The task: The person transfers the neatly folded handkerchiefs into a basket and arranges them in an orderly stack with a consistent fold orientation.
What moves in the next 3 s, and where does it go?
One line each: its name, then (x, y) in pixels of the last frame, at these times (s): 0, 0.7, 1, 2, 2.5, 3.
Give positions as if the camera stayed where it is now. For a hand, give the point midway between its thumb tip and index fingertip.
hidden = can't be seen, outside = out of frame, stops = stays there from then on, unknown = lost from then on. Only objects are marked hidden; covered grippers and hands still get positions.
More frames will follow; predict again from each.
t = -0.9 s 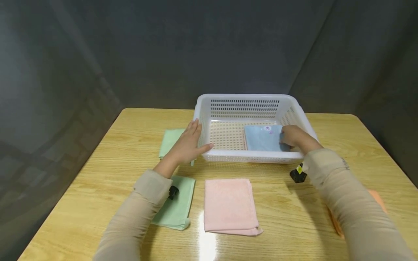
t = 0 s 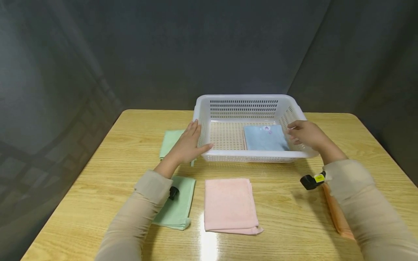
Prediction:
right hand: (292, 129) (300, 132) (305, 132) (328, 142) (339, 152) (350, 160)

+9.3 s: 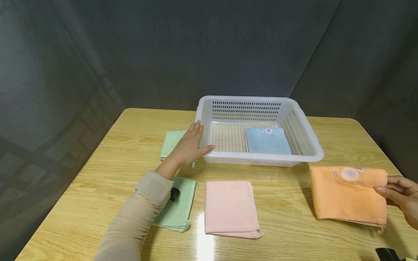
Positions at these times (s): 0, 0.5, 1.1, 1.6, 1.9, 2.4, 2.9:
orange folded handkerchief: (349, 194) (344, 190) (338, 187) (333, 181) (328, 178) (320, 169) (318, 161)
right hand: (385, 185) (381, 181) (377, 178) (372, 172) (367, 168) (356, 159) (353, 149)

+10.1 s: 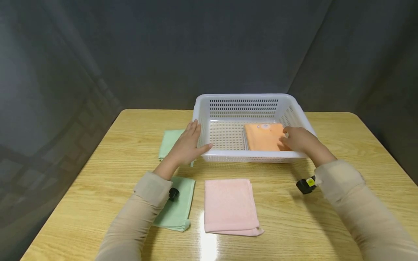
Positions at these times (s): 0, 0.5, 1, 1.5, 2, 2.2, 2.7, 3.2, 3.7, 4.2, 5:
right hand: (285, 135) (293, 130) (302, 133) (302, 136) stops

